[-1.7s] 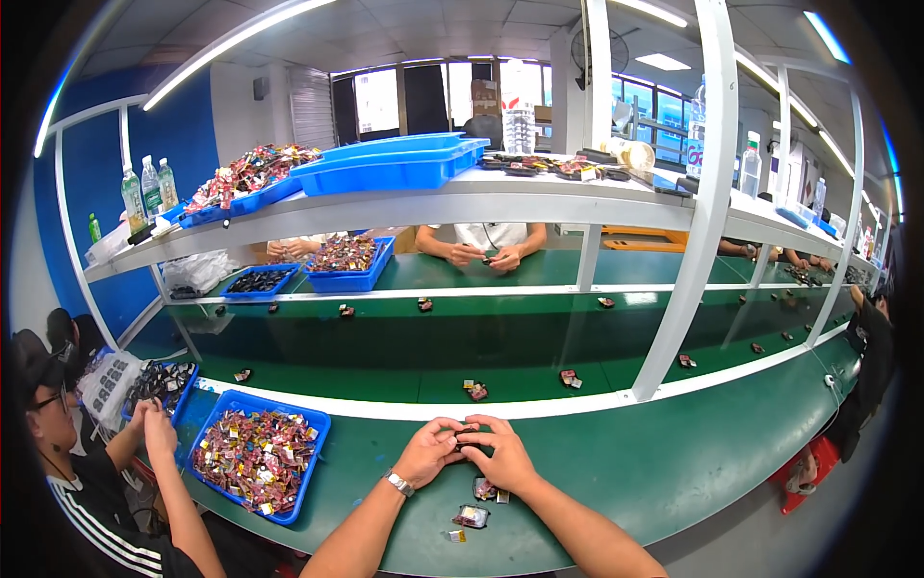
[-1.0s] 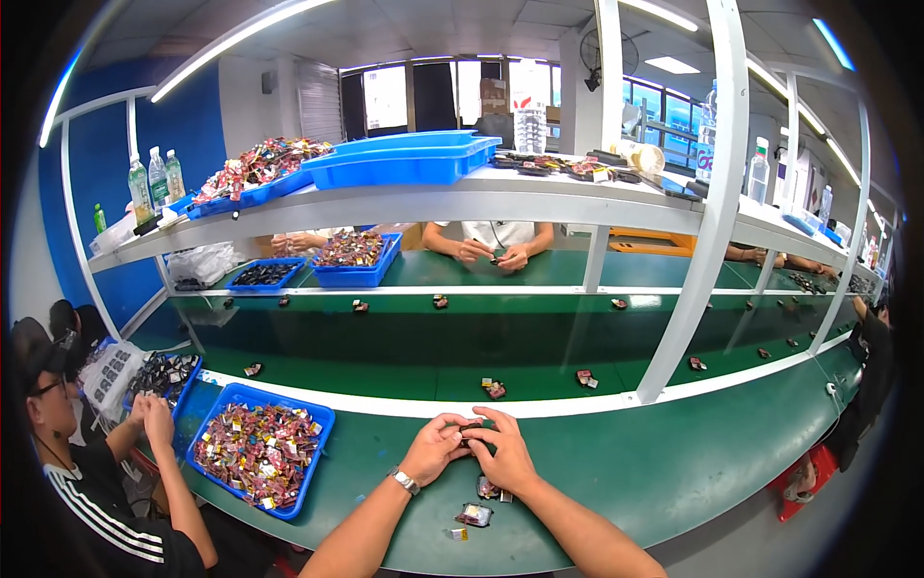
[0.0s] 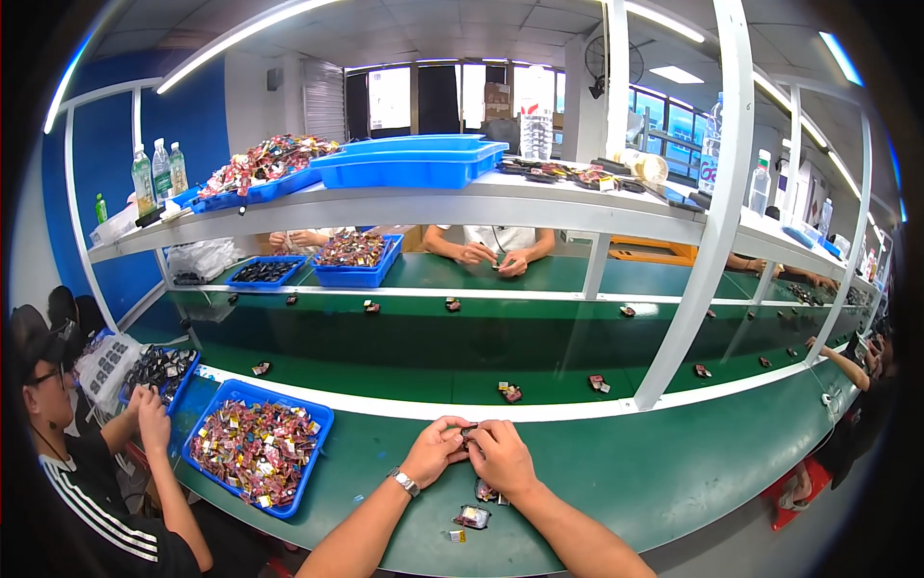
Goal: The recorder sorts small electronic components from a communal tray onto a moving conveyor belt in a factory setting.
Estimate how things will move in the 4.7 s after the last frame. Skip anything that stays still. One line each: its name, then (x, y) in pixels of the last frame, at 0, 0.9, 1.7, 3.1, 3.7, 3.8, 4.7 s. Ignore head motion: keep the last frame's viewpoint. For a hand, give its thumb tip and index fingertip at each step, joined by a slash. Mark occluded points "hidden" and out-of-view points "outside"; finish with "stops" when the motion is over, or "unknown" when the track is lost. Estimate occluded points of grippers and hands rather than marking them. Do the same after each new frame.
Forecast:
small black electronic module with battery: (469, 436) (464, 440) (472, 437) (513, 392) stops
small black electronic module with battery: (510, 392) (510, 392) (510, 392) (514, 419) (453, 435) (453, 436) (470, 440)
right hand: (474, 444)/(473, 437) (474, 444)/(472, 436) (475, 443)/(473, 434) (508, 428)/(525, 395) (477, 447)/(470, 428) (477, 444)/(472, 428) (476, 449)/(475, 446)

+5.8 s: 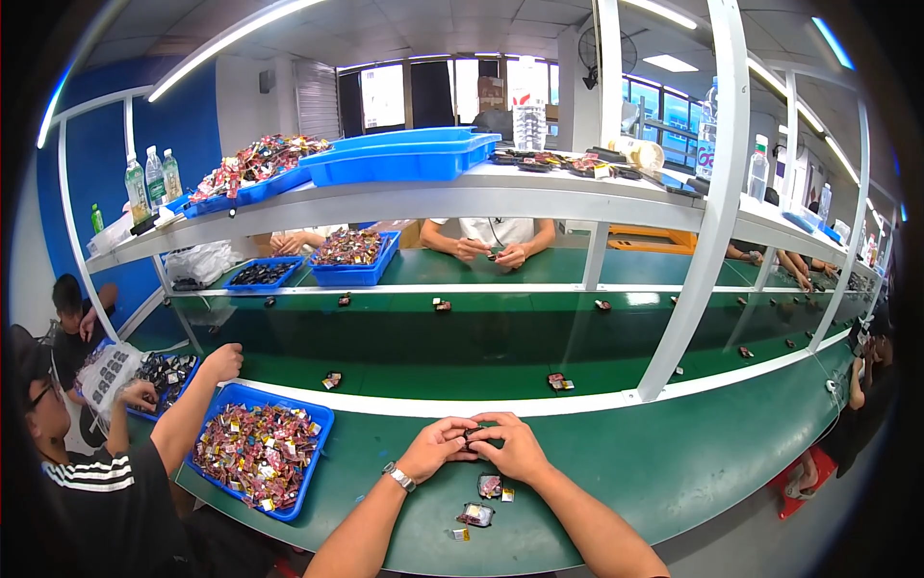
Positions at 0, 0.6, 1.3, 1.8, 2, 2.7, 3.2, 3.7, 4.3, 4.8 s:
small black electronic module with battery: (476, 436) (474, 435) (473, 437) (468, 435) (467, 435) (470, 434) (469, 435) (464, 437) (555, 399) (554, 375)
right hand: (476, 446)/(472, 439) (473, 446)/(468, 437) (472, 444)/(466, 434) (476, 440)/(474, 430) (474, 441)/(471, 431) (475, 437)/(474, 431) (474, 437)/(472, 431) (468, 437)/(467, 426) (555, 392)/(563, 388) (445, 369)/(468, 364)

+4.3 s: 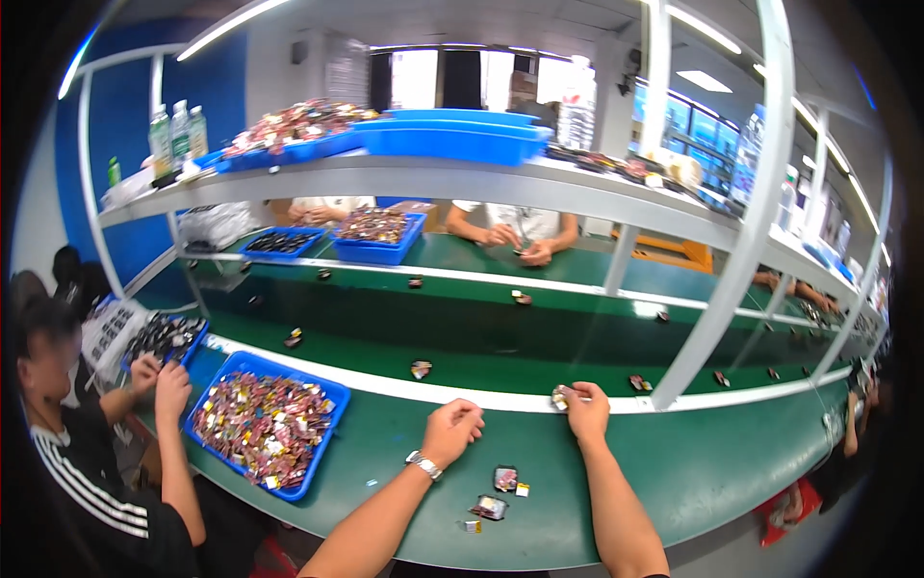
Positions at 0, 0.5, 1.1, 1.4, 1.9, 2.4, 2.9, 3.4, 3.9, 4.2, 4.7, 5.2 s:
small black electronic module with battery: (563, 397) (564, 373) stops
small black electronic module with battery: (420, 370) (420, 370) (474, 390) (481, 435) (495, 430) stops
left hand: (477, 413)/(479, 415) (491, 434)/(488, 436) (487, 422)/(488, 424) (477, 416)/(488, 421) (473, 431)/(485, 411) (474, 434)/(483, 414) (478, 436)/(486, 420) (474, 427)/(481, 417) stops
right hand: (566, 390)/(573, 387) (460, 357)/(482, 354) (492, 401)/(502, 367) (489, 447)/(496, 415) (493, 434)/(494, 425) (490, 437)/(489, 429) (489, 440)/(489, 434) (486, 443)/(484, 437) (481, 444)/(480, 437) (481, 438)/(482, 432) (482, 438)/(478, 430) (481, 436)/(477, 425)

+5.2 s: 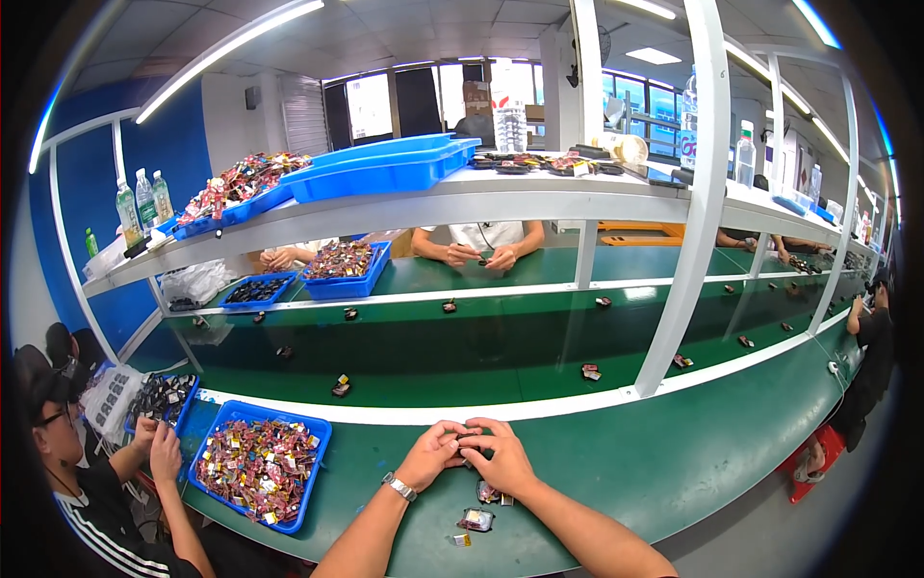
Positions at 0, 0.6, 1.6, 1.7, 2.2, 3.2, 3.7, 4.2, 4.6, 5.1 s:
right hand: (466, 451)/(462, 441) (462, 450)/(455, 440) (469, 446)/(468, 438) (470, 446)/(468, 438) (470, 444)/(468, 436) (470, 441)/(470, 430) (487, 434)/(489, 425) (478, 433)/(480, 424) (472, 440)/(471, 432) (472, 439)/(473, 428)

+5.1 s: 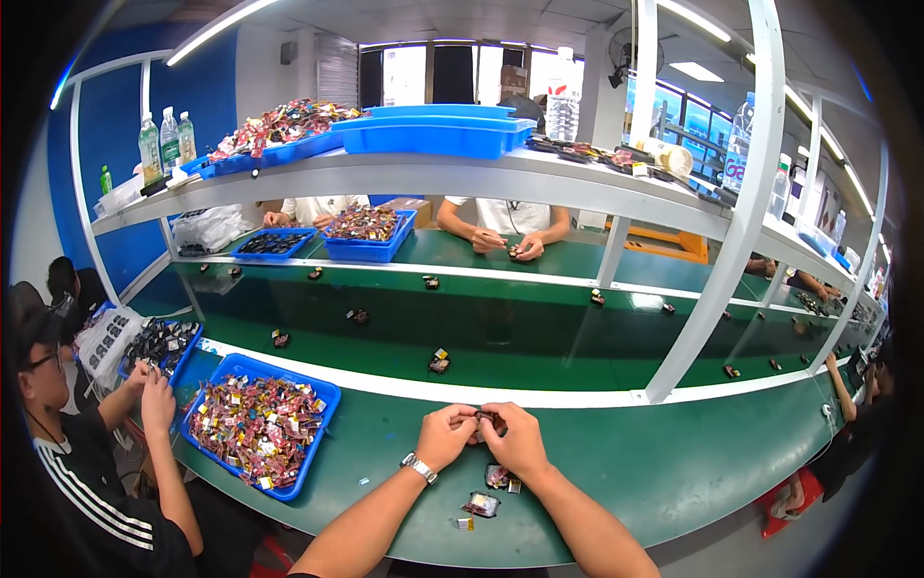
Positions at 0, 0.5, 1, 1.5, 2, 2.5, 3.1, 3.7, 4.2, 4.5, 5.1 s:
small black electronic module with battery: (481, 423) (492, 422) (503, 417) (508, 412) (537, 370) (650, 370) stops
small black electronic module with battery: (439, 363) (439, 363) (439, 363) (439, 363) (439, 363) (460, 380) (495, 427) (503, 430) (502, 429) (503, 428) (513, 429)
left hand: (475, 419)/(477, 415) (470, 419)/(474, 415) (474, 419)/(478, 414) (468, 420)/(475, 405) (473, 406)/(479, 407) (455, 401)/(458, 395) (471, 420)/(481, 414) (473, 426)/(487, 411) (470, 428)/(479, 413) stops
right hand: (485, 421)/(487, 409) (480, 424)/(482, 411) (488, 419)/(488, 412) (481, 419)/(479, 411) (544, 362)/(548, 359) (485, 386)/(501, 366) (488, 436)/(486, 400) (490, 437)/(482, 428) (485, 445)/(478, 433) stops

